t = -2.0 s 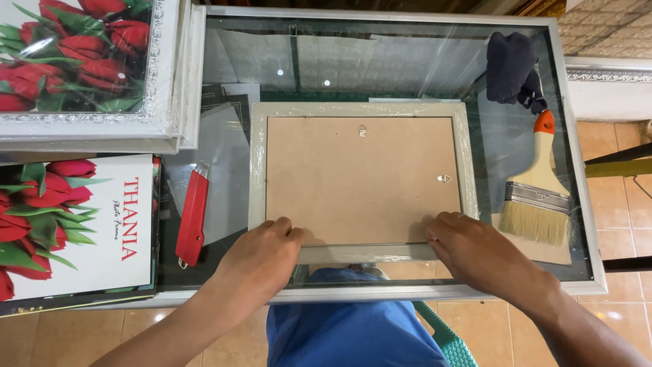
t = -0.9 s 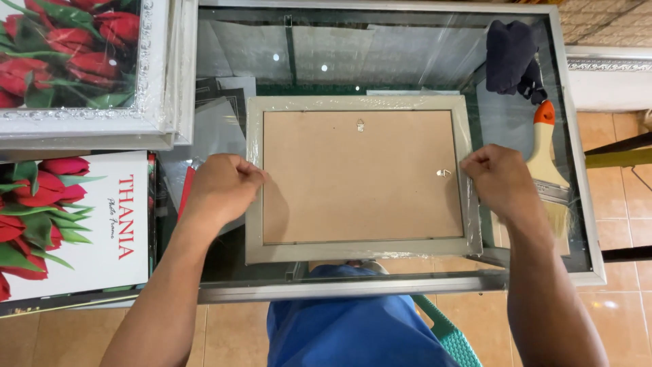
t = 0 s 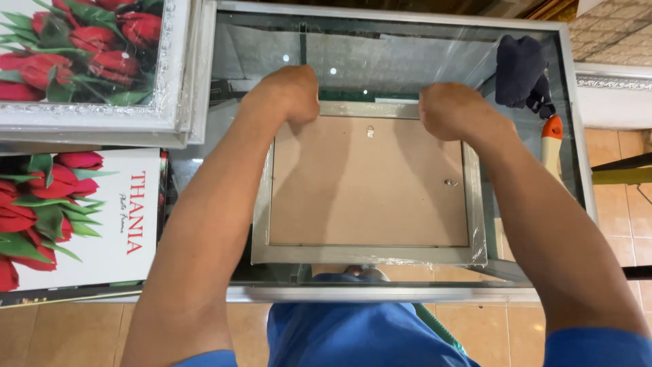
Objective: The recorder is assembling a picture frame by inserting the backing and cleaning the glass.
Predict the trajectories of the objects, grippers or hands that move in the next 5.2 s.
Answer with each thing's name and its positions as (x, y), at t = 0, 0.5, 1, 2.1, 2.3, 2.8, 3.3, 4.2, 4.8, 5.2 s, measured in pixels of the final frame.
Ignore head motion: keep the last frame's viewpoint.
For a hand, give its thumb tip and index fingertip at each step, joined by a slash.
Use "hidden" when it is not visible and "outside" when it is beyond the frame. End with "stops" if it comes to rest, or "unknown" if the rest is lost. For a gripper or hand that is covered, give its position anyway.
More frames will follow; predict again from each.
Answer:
brown backing board: (369, 181) (365, 182) (363, 184) (380, 5) (372, 47) (366, 61) stops
clear plastic wrap: hidden hidden hidden (360, 181) (360, 181) (360, 181) (364, 188) (361, 77) stops
left hand: (291, 118)/(296, 115) (274, 81)/(274, 85) (271, 82)/(272, 86) (258, 76)/(257, 76) (264, 79)/(262, 81) (275, 92)/(270, 92) (281, 98)/(275, 95) (278, 86)/(242, 35) (316, 117)/(283, 42) (320, 142)/(300, 95)
right hand: (431, 110)/(437, 118) (364, 115)/(366, 116) (350, 113)/(359, 117) outside outside (409, 107)/(416, 85) (417, 140)/(424, 123) (423, 153)/(431, 111) (433, 142)/(471, 88) (465, 131)/(463, 110)

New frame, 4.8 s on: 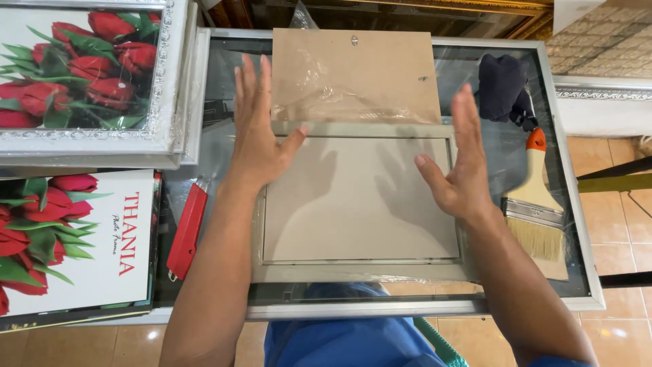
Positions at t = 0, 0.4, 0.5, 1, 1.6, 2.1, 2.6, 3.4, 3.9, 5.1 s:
clear plastic wrap: (336, 84) (336, 84) (355, 87) (358, 89) (355, 85) (349, 89) stops
off-white paper insert sheet: (360, 200) (360, 200) (360, 200) (360, 200) (360, 200) (360, 200) (361, 202) (596, 309) (432, 354) hidden
left hand: (305, 131)/(271, 61) (311, 154)/(290, 110) (318, 152)/(303, 110) (368, 66)/(333, 16) (357, 116)/(337, 55) (296, 177)/(257, 118) (295, 175)/(255, 120) (274, 138)/(256, 120) (276, 137)/(256, 120) (262, 128)/(258, 117)
right hand: (417, 151)/(448, 100) (449, 140)/(446, 120) (445, 144)/(446, 106) (458, 138)/(455, 107) (479, 133)/(460, 124) (471, 138)/(447, 131) (503, 125)/(477, 116) (626, 356)/(612, 332) (443, 348)/(438, 358) (634, 267)/outside

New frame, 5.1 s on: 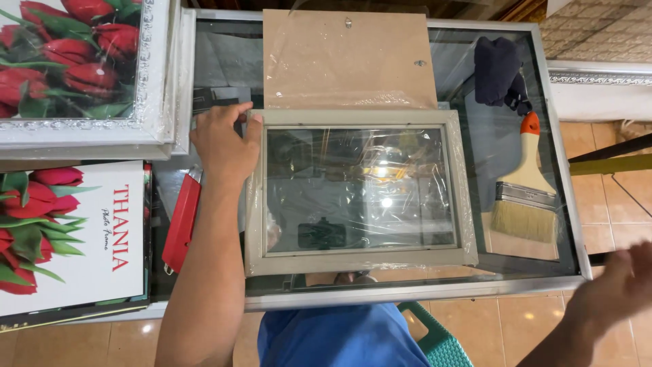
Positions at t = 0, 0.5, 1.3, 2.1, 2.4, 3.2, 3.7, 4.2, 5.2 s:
wide paintbrush with orange tip: (527, 179) (526, 172) (426, 136) (459, 189) (286, 238) (420, 82) (331, 130) (276, 199) (422, 146)
left hand: (255, 119)/(251, 107) (256, 123)/(251, 113) (255, 121)/(252, 114) (269, 126)/(255, 111) (267, 126)/(253, 109) (266, 125)/(250, 109) (257, 117)/(254, 109) (250, 118)/(257, 112) (251, 122)/(251, 115)
right hand: (622, 255)/(643, 243) (507, 196)/(543, 179) (456, 188)/(452, 151) (494, 226)/(502, 187) (290, 284)/(281, 226) (446, 97)/(442, 70) (377, 146)/(356, 131) (320, 210)/(296, 195) (500, 154)/(497, 134)

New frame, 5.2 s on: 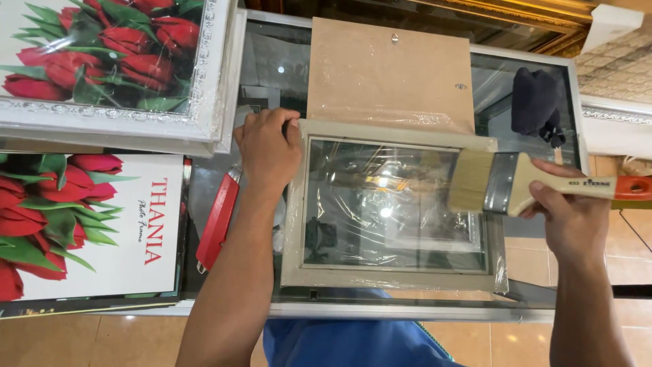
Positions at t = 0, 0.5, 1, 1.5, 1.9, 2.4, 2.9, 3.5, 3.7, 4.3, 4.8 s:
wide paintbrush with orange tip: (528, 185) (377, 143) (461, 210) (554, 230) (376, 229) (522, 229) (395, 153) (483, 231) (474, 226) (471, 239) (455, 217)
left hand: (294, 127)/(295, 119) (291, 121)/(293, 118) (296, 124)/(294, 120) (302, 122)/(294, 121) (302, 118)/(295, 117) (305, 120)/(294, 119) (301, 117)/(294, 120) (482, 271)/(475, 233) (476, 253)/(481, 231) (470, 262)/(452, 243) (459, 246)/(434, 226)
right hand: (539, 186)/(538, 166) (394, 147)/(391, 120) (468, 215)/(467, 189) (579, 244)/(571, 207) (373, 240)/(373, 207) (526, 231)/(530, 205) (391, 152)/(393, 150) (490, 255)/(480, 241) (578, 140)/(523, 131) (487, 138)/(468, 138) (486, 143)/(460, 131)

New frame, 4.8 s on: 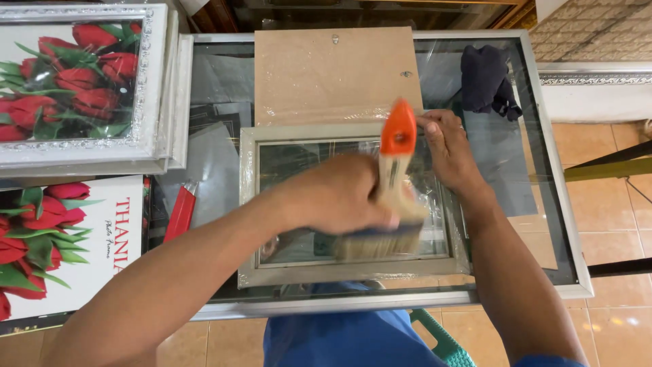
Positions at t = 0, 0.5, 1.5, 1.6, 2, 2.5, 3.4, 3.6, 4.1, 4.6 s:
wide paintbrush with orange tip: (392, 199) (350, 124) (267, 76) (288, 170) (236, 75) (410, 136) (292, 177) (312, 269) (347, 232) (380, 194)
left hand: (393, 226)/(378, 210) (349, 139)/(333, 151) (266, 94)/(265, 65) (284, 187)/(283, 179) (246, 87)/(234, 71) (421, 141)/(416, 118) (297, 178)/(317, 167) (310, 266)/(301, 279) (343, 236)/(354, 237) (382, 189)/(398, 195)
right hand: (433, 123)/(410, 116) (428, 126)/(414, 121) (426, 128)/(416, 120) (426, 125)/(416, 119) (433, 125)/(416, 113) (461, 126)/(442, 95) (433, 130)/(428, 103) (431, 128)/(425, 102) (426, 131)/(423, 105) (433, 130)/(427, 104)

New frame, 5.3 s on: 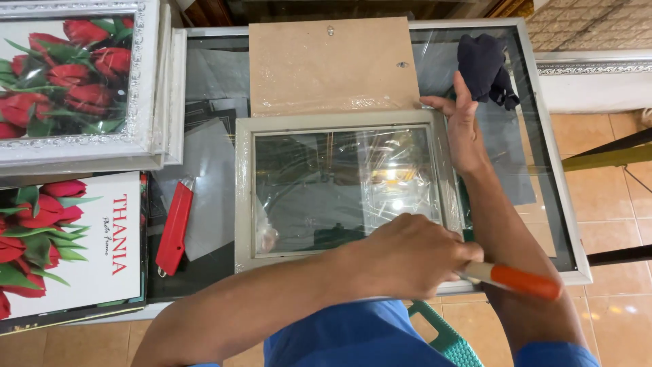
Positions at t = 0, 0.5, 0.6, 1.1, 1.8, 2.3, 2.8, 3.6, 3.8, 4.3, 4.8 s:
wide paintbrush with orange tip: (461, 268) (425, 178) (436, 162) (332, 147) (347, 194) (307, 160) (488, 144) (307, 161) (310, 254) (345, 257) (381, 256)
left hand: (448, 265)/(466, 262) (372, 160)/(359, 163) (263, 129)/(268, 119) (255, 131)/(249, 125) (262, 136)/(245, 125) (255, 128)/(245, 125) (263, 134)/(245, 126) (267, 136)/(248, 127) stops
right hand: (476, 103)/(458, 73) (432, 173)/(416, 152) (457, 149)/(445, 134) (320, 146)/(321, 129) (345, 199)/(339, 184) (309, 165)/(304, 144) (492, 149)/(497, 131) (308, 173)/(295, 154) (308, 271)/(294, 246) (351, 276)/(336, 252) (385, 280)/(370, 249)

